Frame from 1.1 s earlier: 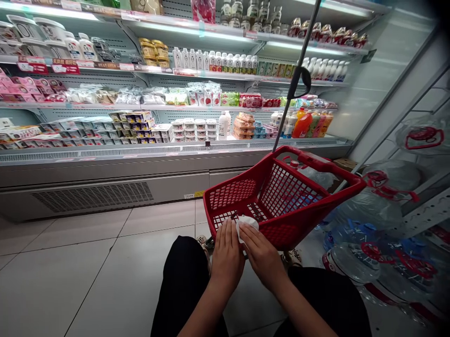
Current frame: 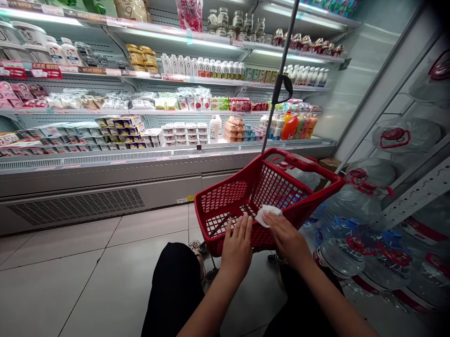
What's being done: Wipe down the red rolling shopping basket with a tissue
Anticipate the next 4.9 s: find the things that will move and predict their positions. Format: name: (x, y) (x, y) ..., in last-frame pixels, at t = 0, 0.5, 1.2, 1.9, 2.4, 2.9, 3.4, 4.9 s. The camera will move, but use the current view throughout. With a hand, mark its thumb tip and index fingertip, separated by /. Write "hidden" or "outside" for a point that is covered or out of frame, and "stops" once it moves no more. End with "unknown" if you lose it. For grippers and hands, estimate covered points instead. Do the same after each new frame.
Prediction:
white tissue: (268, 215) (299, 202) (294, 205) (309, 197) (297, 203) (310, 197) (310, 196) (281, 210)
left hand: (248, 240)/(253, 218) (247, 241)/(253, 220) (262, 232)/(266, 212) (267, 230)/(273, 211) stops
right hand: (273, 230)/(262, 215) (297, 218)/(289, 203) (298, 220)/(287, 205) (312, 213)/(303, 197) (307, 215)/(295, 201) (312, 212)/(302, 198) (309, 212)/(301, 196) (289, 225)/(277, 211)

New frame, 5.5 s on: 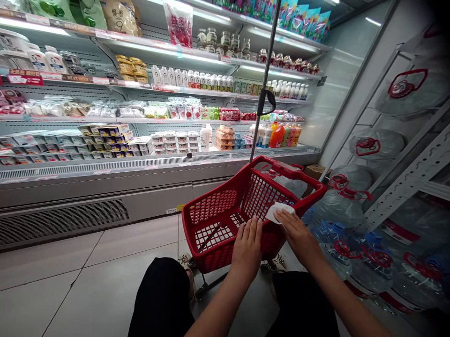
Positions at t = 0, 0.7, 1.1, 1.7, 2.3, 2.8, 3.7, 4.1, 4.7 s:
white tissue: (279, 213) (256, 224) (258, 224) (265, 221) (269, 218) (265, 222) (243, 235) (233, 241) (253, 236)
left hand: (256, 242)/(261, 222) (246, 251)/(250, 230) (244, 251)/(250, 230) (242, 252)/(246, 229) (230, 255)/(237, 230) (227, 259)/(233, 233) (225, 253)/(242, 229) (218, 250)/(233, 231) (241, 242)/(252, 223)
right hand: (281, 228)/(271, 213) (263, 241)/(253, 225) (267, 238)/(257, 222) (271, 236)/(259, 222) (271, 231)/(261, 217) (267, 236)/(256, 222) (229, 261)/(218, 249) (263, 233)/(255, 216) (260, 238)/(258, 215)

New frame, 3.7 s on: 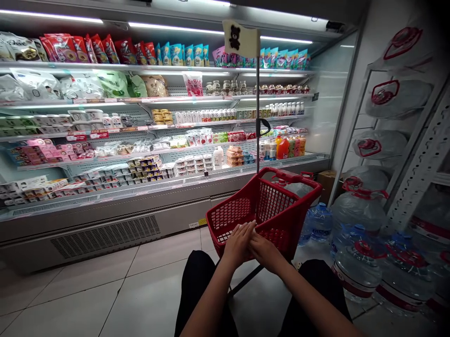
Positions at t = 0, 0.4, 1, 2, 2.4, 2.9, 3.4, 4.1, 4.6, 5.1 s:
white tissue: (257, 229) (250, 235) (266, 230) (246, 241) (250, 241) (241, 241) (230, 248) (227, 247) (221, 244) (232, 251)
left hand: (244, 243)/(255, 222) (238, 243)/(249, 226) (256, 236)/(264, 220) (234, 248)/(246, 230) (239, 246)/(249, 228) (234, 249)/(240, 229) (222, 257)/(232, 237) (219, 261)/(227, 238) (220, 248)/(225, 239) (229, 256)/(236, 247)
right hand: (247, 246)/(237, 237) (273, 226)/(265, 213) (273, 233)/(268, 212) (269, 235)/(268, 211) (265, 243)/(255, 220) (261, 244)/(257, 220) (263, 244)/(256, 221) (231, 261)/(228, 235) (243, 258)/(227, 237) (257, 259)/(237, 241)

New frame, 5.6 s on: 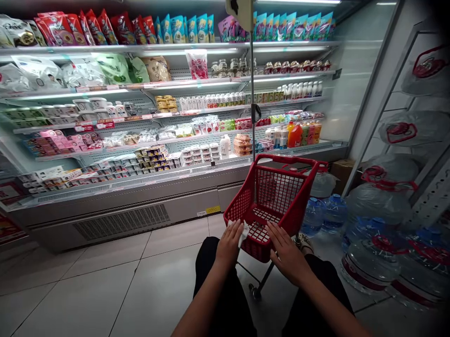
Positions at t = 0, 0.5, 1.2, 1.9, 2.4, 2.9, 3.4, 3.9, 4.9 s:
white tissue: (243, 231) (244, 229) (261, 238) (241, 226) (274, 239) (280, 240) (261, 229) (256, 230) (281, 243)
left hand: (237, 240)/(247, 227) (238, 236)/(245, 225) (251, 245)/(260, 229) (234, 235)/(242, 218) (266, 247)/(274, 230) (274, 247)/(280, 230) (257, 239)/(261, 222) (249, 238)/(257, 221) (275, 248)/(281, 231)
right hand: (273, 247)/(267, 226) (269, 254)/(261, 230) (280, 251)/(274, 227) (282, 253)/(273, 229) (292, 256)/(283, 230) (289, 253)/(283, 227) stops

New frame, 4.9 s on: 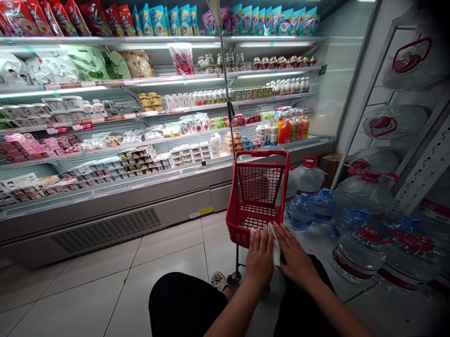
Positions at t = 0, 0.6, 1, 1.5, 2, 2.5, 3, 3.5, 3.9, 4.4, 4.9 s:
red rolling shopping basket: (257, 201) (259, 200) (258, 199) (253, 199) (247, 199) (250, 199) (248, 203) (244, 204) (244, 205) (243, 208) (245, 209)
white tissue: (274, 244) (271, 239) (235, 219) (238, 224) (241, 222) (256, 229) (243, 215) (268, 232) (284, 237) (269, 224) (249, 214)
left hand: (267, 249)/(272, 231) (264, 246)/(274, 232) (229, 226)/(237, 215) (233, 229)/(239, 222) (232, 226)/(242, 214) (253, 235)/(258, 222) (239, 220)/(244, 209) (265, 236)/(269, 225) (280, 244)/(285, 228) (265, 231)/(271, 215) (244, 220)/(249, 206)
right hand: (281, 254)/(273, 228) (285, 252)/(278, 226) (288, 252)/(275, 227) (286, 243)/(276, 220) (269, 242)/(262, 221) (260, 252)/(258, 225) (275, 257)/(267, 231) (281, 253)/(277, 228) (287, 249)/(288, 226) (293, 247)/(297, 224) (287, 248)/(287, 223)

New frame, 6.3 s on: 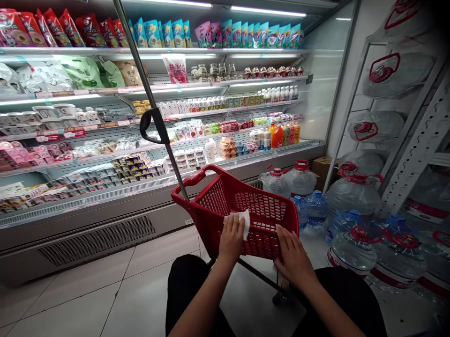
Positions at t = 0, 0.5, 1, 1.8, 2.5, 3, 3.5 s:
white tissue: (243, 222) (218, 213) (238, 221) (224, 213) (270, 225) (220, 212) (228, 217)
left hand: (242, 232)/(244, 218) (213, 222)/(218, 210) (237, 232)/(241, 219) (223, 226)/(227, 211) (270, 239)/(274, 223) (214, 221)/(220, 207) (221, 226)/(228, 213)
right hand: (279, 253)/(277, 227) (280, 252)/(277, 228) (243, 244)/(242, 220) (233, 238)/(228, 216) (275, 246)/(277, 222) (278, 246)/(278, 222) (239, 240)/(234, 218)

